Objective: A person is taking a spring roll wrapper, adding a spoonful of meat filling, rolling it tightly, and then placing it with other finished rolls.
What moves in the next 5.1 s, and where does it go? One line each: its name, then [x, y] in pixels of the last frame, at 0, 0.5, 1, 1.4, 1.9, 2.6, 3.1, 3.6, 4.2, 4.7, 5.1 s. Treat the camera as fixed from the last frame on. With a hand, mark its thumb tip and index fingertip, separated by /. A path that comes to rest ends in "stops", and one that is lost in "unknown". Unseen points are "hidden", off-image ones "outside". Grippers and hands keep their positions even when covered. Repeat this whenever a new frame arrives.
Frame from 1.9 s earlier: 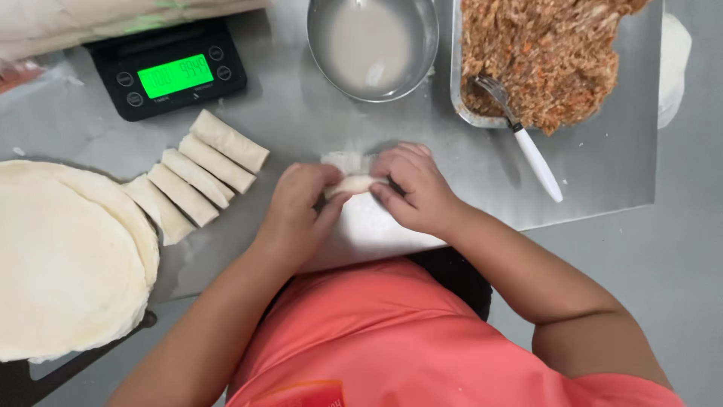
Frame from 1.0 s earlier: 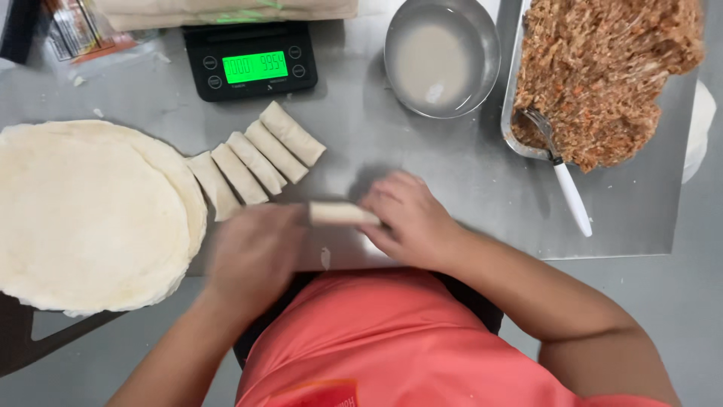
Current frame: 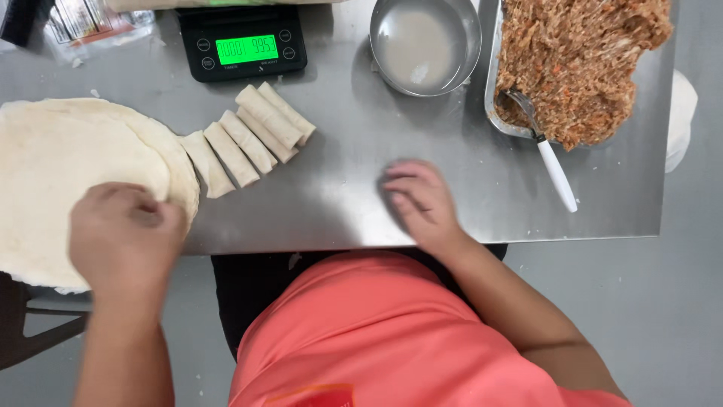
thin wrapper made into a spring roll: hidden [414, 180] [403, 172] [404, 164] [404, 164] [398, 188] [402, 192] [435, 177] [447, 170] [425, 161] [417, 194]
small bunch of round wrappers: [73, 192] [418, 179] [407, 170] [408, 161] [409, 158] [397, 179] [382, 190] [385, 170] [390, 170] [86, 188] [123, 196]
left hand: [147, 217]/[142, 213] [334, 208]/[307, 188] [353, 204]/[351, 193] [349, 222]/[363, 221] [368, 231]/[367, 238] [364, 209]/[354, 210] [359, 196]/[362, 192] [308, 173]/[309, 187] [327, 179]/[322, 179] [30, 183]/[31, 245] [393, 254]/[387, 253]
right hand: [395, 202]/[384, 195] [481, 211]/[489, 186] [409, 229]/[405, 190] [359, 232]/[367, 211] [371, 244]/[373, 213] [403, 209]/[405, 189] [436, 157]/[421, 165] [481, 159]/[483, 182] [399, 200]/[400, 159] [408, 211]/[428, 160] [439, 261]/[431, 251]

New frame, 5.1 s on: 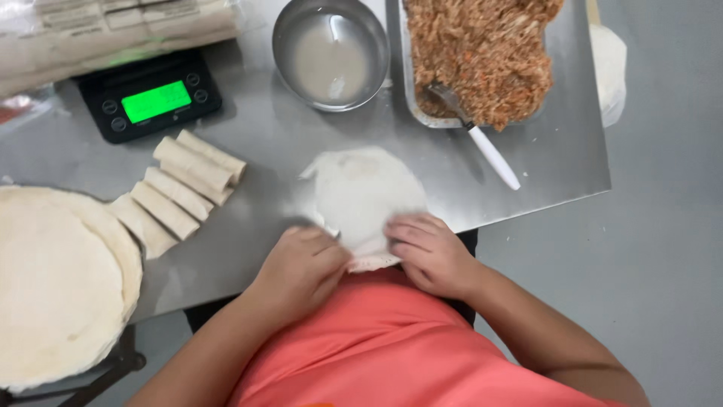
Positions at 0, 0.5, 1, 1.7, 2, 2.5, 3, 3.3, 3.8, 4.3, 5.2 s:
thin wrapper made into a spring roll: [367, 207] [341, 181] [332, 172] stops
white-handled fork: [474, 131] [474, 128] [511, 153] [395, 202] [393, 204] [402, 201] [493, 134] [398, 211] [520, 192] [516, 133] [408, 207]
portion of meat filling: hidden hidden [480, 116] [328, 197] [326, 196] [336, 192] stops
left hand: [353, 274]/[348, 273] [311, 156]/[305, 131] [383, 214]/[376, 158] [345, 290]/[360, 267] [344, 277]/[353, 258] [334, 264]/[334, 242] [340, 263]/[340, 252] [344, 266]/[343, 252] [343, 264]/[341, 252] [341, 268]/[340, 256] [338, 269]/[343, 256]
right hand: [400, 269]/[392, 260] [475, 148]/[488, 134] [520, 172]/[520, 169] [397, 215]/[401, 206] [397, 216]/[397, 208] [408, 216]/[407, 206] [516, 150]/[522, 163] [404, 229]/[404, 214] [524, 206]/[520, 201] [528, 148]/[529, 144] [418, 227]/[418, 217]

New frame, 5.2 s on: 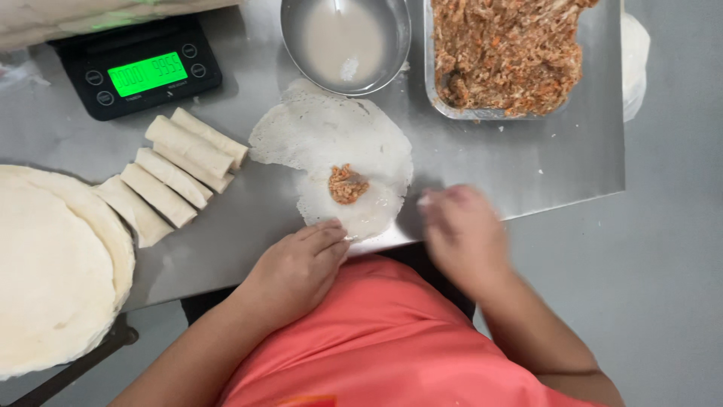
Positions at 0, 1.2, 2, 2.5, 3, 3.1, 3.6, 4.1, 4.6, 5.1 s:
thin wrapper made into a spring roll: [341, 159] [331, 142] [332, 151] [328, 183] [332, 181] [332, 180] [349, 183] [328, 180] [327, 182] [330, 187]
white-handled fork: [421, 201] [494, 121] stops
left hand: [344, 262]/[349, 249] [361, 195]/[351, 179] [315, 193]/[311, 189] [313, 233]/[320, 219] [333, 236]/[340, 222] [333, 237]/[340, 222] [342, 238]/[348, 220] [346, 241]/[352, 220] [342, 238]/[341, 224] [342, 243]/[343, 226]
right hand: [429, 221]/[430, 211] [375, 200]/[373, 174] [370, 194]/[371, 184] [337, 248]/[322, 207] [349, 222]/[323, 196] [343, 230]/[329, 198] [393, 229]/[384, 214] [356, 249]/[337, 183] [353, 257]/[322, 174] [354, 265]/[304, 183]

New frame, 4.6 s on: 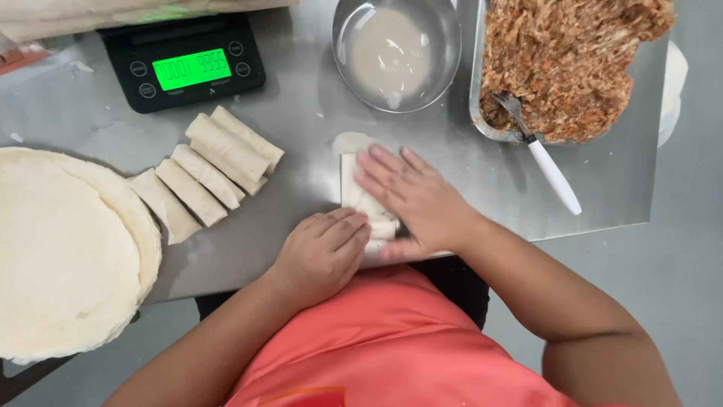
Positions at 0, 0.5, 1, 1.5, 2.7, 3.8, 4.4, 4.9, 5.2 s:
thin wrapper made into a spring roll: [364, 194] [365, 200] [369, 196] [370, 188] [371, 182] [369, 163] [267, 125] stops
plastic bag of spring rolls: [130, 12] [130, 12] [130, 12] [130, 12] [130, 12] [130, 12] [130, 12] outside outside
left hand: [371, 251]/[371, 236] [369, 255]/[372, 238] [376, 254]/[371, 238] [368, 202]/[367, 192] [358, 192]/[350, 192] [364, 184]/[354, 151] [79, 173]/[53, 104] outside outside
right hand: [380, 271]/[356, 185] [382, 280]/[337, 193] [397, 266]/[388, 168] [385, 203]/[383, 203] [388, 187]/[391, 188] [376, 190]/[374, 149] [305, 174]/[287, 127] outside outside

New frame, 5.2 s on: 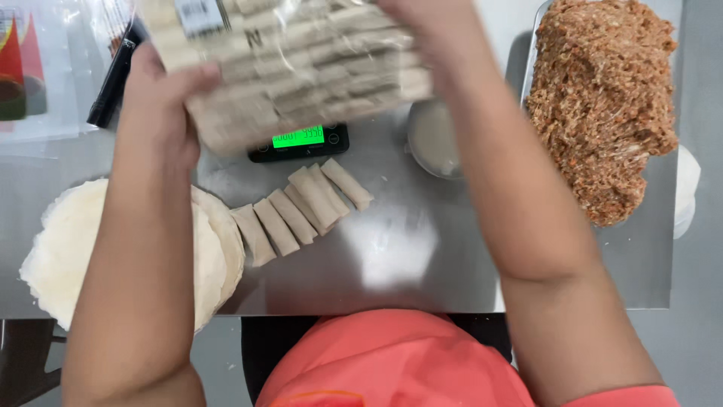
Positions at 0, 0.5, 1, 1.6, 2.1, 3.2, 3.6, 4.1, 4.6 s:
plastic bag of spring rolls: [288, 57] [416, 348] outside outside outside outside outside outside [434, 406]
spring roll: hidden hidden hidden hidden hidden [520, 400] [493, 401] outside outside
left hand: [214, 77]/[196, 45] [373, 344]/[365, 286] outside/[370, 373] outside outside outside outside/[418, 396] outside outside
right hand: [381, 6]/outside [444, 406]/[461, 350] [481, 395]/[468, 346] outside outside outside outside/[501, 382] outside outside

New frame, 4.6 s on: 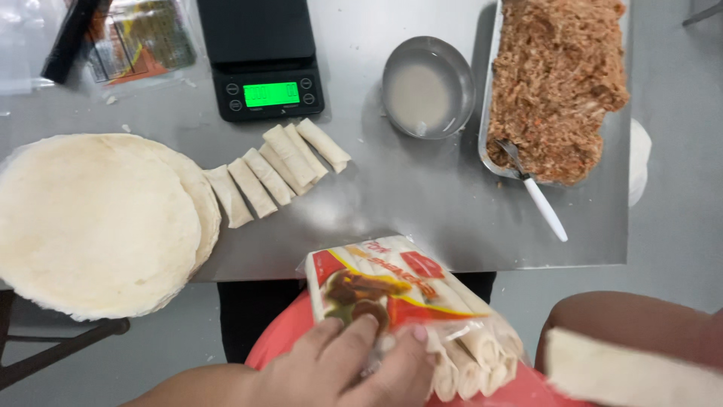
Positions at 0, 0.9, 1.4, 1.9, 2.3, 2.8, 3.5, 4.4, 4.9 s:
thin wrapper made into a spring roll: [323, 145] [319, 145] [377, 143] [502, 329] [465, 314] [467, 321] [506, 322] [453, 275] [348, 163]
plastic bag of spring rolls: [404, 311] [411, 308] [403, 308] [400, 297] [389, 295] [394, 297] [402, 323] [400, 314] [400, 314]
spring roll: [627, 375] [375, 189] stops
left hand: [422, 364]/[417, 347] [432, 348]/[426, 332] [417, 352]/[415, 341] [398, 352]/[415, 325] [405, 347]/[416, 324] [407, 364]/[422, 332] [388, 406]/[397, 362] [432, 271]/[446, 242] [332, 164]/[340, 151]
right hand: outside/[599, 364] [346, 155]/[333, 140] [394, 181]/[380, 144] [540, 362]/[512, 345] [484, 352]/[510, 362] [510, 370]/[485, 345] [529, 329]/[543, 304] [486, 296]/[453, 244] [411, 137]/[435, 105]

